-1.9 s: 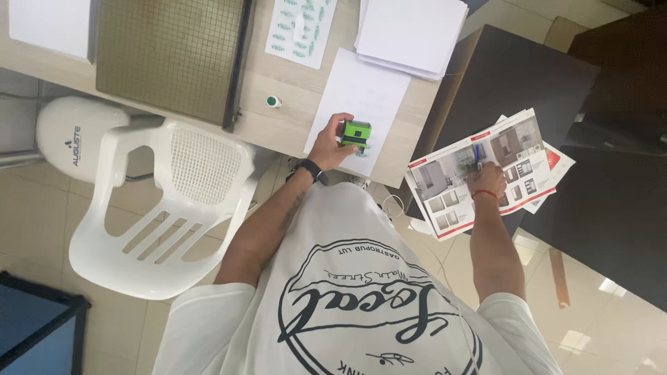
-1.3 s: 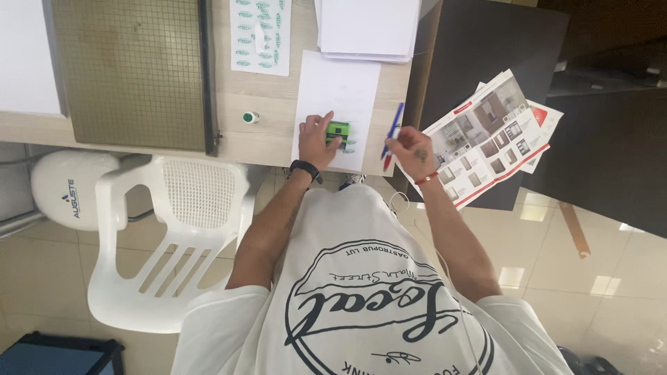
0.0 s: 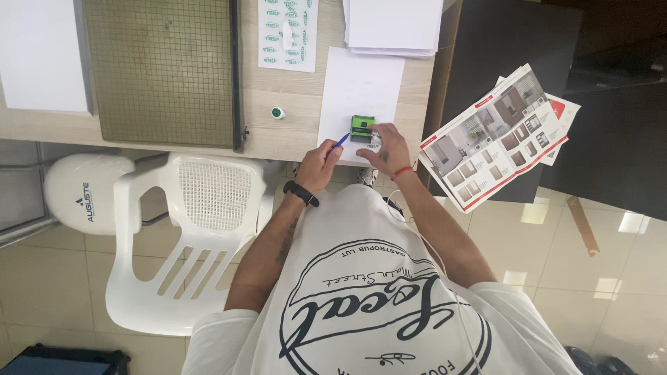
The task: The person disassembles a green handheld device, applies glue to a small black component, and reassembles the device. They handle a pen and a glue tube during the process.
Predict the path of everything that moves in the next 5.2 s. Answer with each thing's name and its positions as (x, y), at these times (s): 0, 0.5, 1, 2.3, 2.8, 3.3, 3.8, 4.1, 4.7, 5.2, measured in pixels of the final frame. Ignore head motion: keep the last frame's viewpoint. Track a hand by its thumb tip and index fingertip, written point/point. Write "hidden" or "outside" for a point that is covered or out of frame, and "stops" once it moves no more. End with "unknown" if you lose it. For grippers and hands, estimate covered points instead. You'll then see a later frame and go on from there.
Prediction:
green self-inking stamp: (362, 128) (360, 128) (360, 128) (379, 154) (377, 163) (377, 168) (372, 165) (373, 158) (370, 159) (370, 162)
blue pen: (338, 145) hidden hidden (283, 167) (277, 173) (275, 170) (282, 163) (286, 154) (273, 157) (274, 157)
red and white pen: hidden (376, 139) hidden (408, 155) (413, 165) (414, 172) (410, 173) (414, 169) (409, 173) (408, 178)
left hand: (337, 148)/(342, 151) (321, 138)/(328, 136) (319, 137)/(328, 131) (363, 178)/(367, 129) (358, 184)/(366, 136) (363, 189)/(374, 139) (360, 185)/(368, 136) (342, 169)/(360, 124) (354, 178)/(359, 120) (361, 182)/(366, 122)
right hand: (356, 151)/(366, 126) (357, 156)/(364, 111) (361, 149)/(368, 115) (385, 171)/(389, 124) (381, 182)/(389, 137) (384, 186)/(391, 142) (377, 186)/(384, 142) (380, 180)/(390, 134) (376, 179)/(386, 134) (373, 183)/(383, 136)

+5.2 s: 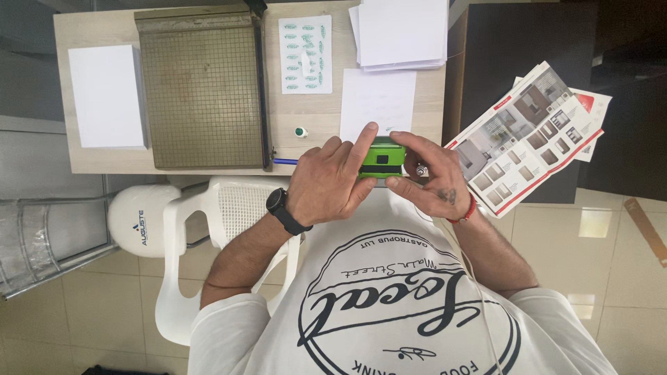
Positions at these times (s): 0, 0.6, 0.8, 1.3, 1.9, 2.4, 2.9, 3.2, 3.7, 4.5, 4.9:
green self-inking stamp: (382, 159) (382, 159) (383, 158) (382, 159) (381, 160) (381, 162) (378, 163) (375, 164) (378, 164) (378, 182) (393, 157)
blue pen: (295, 161) (297, 157) (298, 156) (298, 154) (299, 156) (299, 161) (294, 159) (295, 155) (299, 153) (306, 169) (318, 158)
red and white pen: (421, 171) (422, 170) (423, 169) (422, 167) (421, 168) (420, 175) (418, 176) (416, 175) (417, 176) (422, 187) (430, 164)
left hand: (376, 179)/(376, 123) (378, 182)/(378, 123) (376, 178)/(379, 124) (386, 192)/(378, 127) (386, 195)/(375, 129) (379, 186)/(374, 130) (375, 183)/(371, 125) (387, 213)/(379, 129) (379, 181)/(373, 124) (376, 200)/(375, 159) (350, 155)/(358, 148)
right hand: (388, 179)/(393, 133) (390, 178)/(394, 131) (391, 177)/(395, 132) (389, 177)/(392, 129) (389, 178)/(392, 129) (391, 180)/(398, 130) (389, 182)/(396, 132) (388, 182)/(393, 134) (387, 181)/(392, 132) (389, 206)/(394, 150) (401, 172)/(411, 128)

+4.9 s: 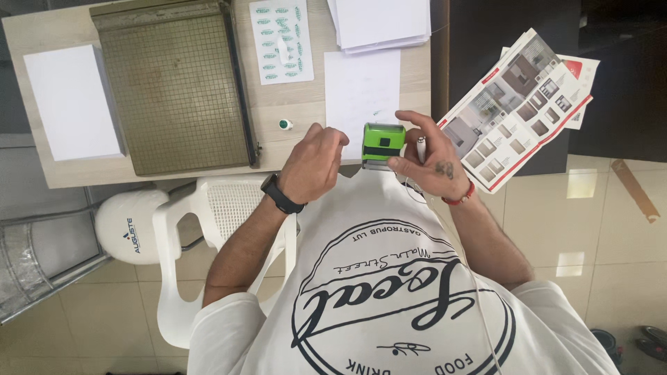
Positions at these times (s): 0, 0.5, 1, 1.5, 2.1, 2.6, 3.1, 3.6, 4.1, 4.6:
green self-inking stamp: (382, 145) (388, 130) (388, 125) (387, 123) (383, 130) (380, 134) (376, 137) (375, 137) (379, 133) (380, 132)
blue pen: (305, 155) (319, 141) (317, 129) (300, 109) (302, 122) (309, 135) (312, 130) (303, 136) (301, 128) (293, 141)
left hand: (337, 147)/(346, 138) (346, 139)/(357, 124) (344, 144)/(358, 128) (332, 124)/(347, 116) (337, 122)/(343, 121) (349, 140)/(355, 138) (379, 160)/(347, 138) (368, 148)/(348, 137) (356, 143)/(347, 135) (338, 137)/(341, 134)
right hand: (392, 160)/(399, 114) (396, 144)/(408, 103) (396, 142)/(410, 103) (397, 139)/(413, 100) (391, 146)/(401, 105) (389, 151)/(399, 111) (381, 156)/(397, 115) (383, 155)/(396, 114) (383, 153)/(397, 111) (388, 148)/(401, 105)

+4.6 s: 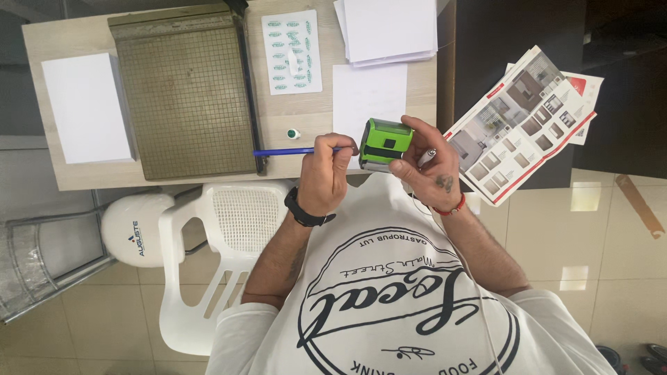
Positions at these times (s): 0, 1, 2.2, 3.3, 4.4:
blue pen: (300, 151) (315, 149) stops
left hand: (345, 148)/(347, 145) (361, 157)/(352, 149) (369, 163)/(348, 151) (373, 168)/(352, 159) (375, 170)/(352, 157)
right hand: (393, 160)/(406, 118) (392, 162)/(404, 120) (400, 162)/(407, 127) (396, 155)/(392, 136) (396, 151)/(388, 139)

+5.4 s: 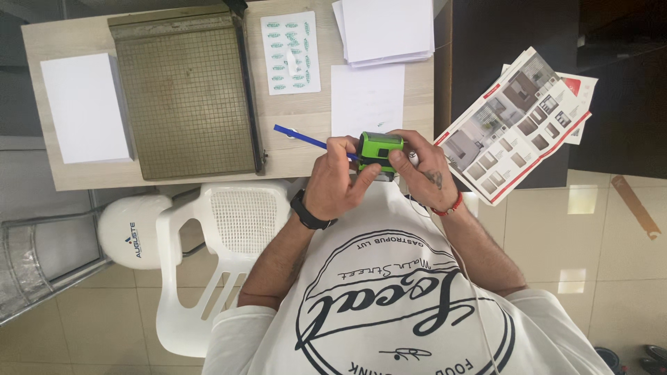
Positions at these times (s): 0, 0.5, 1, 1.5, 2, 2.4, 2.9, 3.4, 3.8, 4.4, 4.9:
green self-inking stamp: (380, 153) (381, 152) (371, 148) (364, 143) (366, 144) (370, 144) (384, 152) (394, 151) (392, 154) (392, 149) (390, 147)
red and white pen: (413, 158) (413, 158) (445, 160) (434, 157) (434, 158) (433, 155) (428, 159) (439, 155) (436, 161) stops
left hand: (374, 167)/(351, 155) (374, 164)/(352, 154) (362, 160)/(338, 148) (352, 154)/(332, 143) (357, 155)/(335, 145) (369, 162)/(340, 145) (381, 171)/(352, 150) (356, 155)/(359, 150) (359, 155)/(363, 154) (383, 168)/(363, 153) (372, 162)/(356, 154)
right hand: (393, 150)/(386, 137) (392, 150)/(386, 135) (477, 131)/(432, 139) (458, 151)/(426, 152) (455, 147)/(424, 154) (453, 141)/(427, 150) (410, 149)/(398, 132) (405, 148)/(402, 130) (402, 152)/(402, 132) (399, 149)/(403, 129) (394, 150)/(398, 130)

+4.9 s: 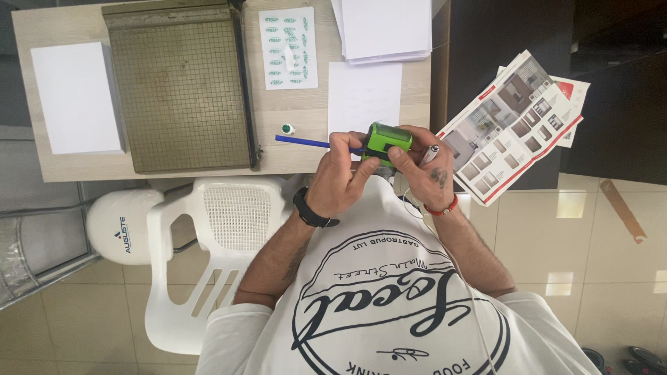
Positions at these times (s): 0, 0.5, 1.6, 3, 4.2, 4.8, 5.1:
green self-inking stamp: (387, 145) (386, 145) (386, 154) (383, 142) (366, 138) stops
blue pen: (319, 144) (317, 148) (323, 182) (313, 157) (298, 140) stops
left hand: (368, 159)/(353, 151) (378, 161)/(354, 149) (400, 177)/(374, 172) (376, 164)/(358, 158) (350, 150)/(335, 142) stops
right hand: (390, 147)/(395, 128) (394, 147)/(395, 126) (396, 150)/(381, 114) (395, 147)/(393, 120) (466, 143)/(415, 144) (464, 136)/(407, 143) (464, 136)/(407, 144)

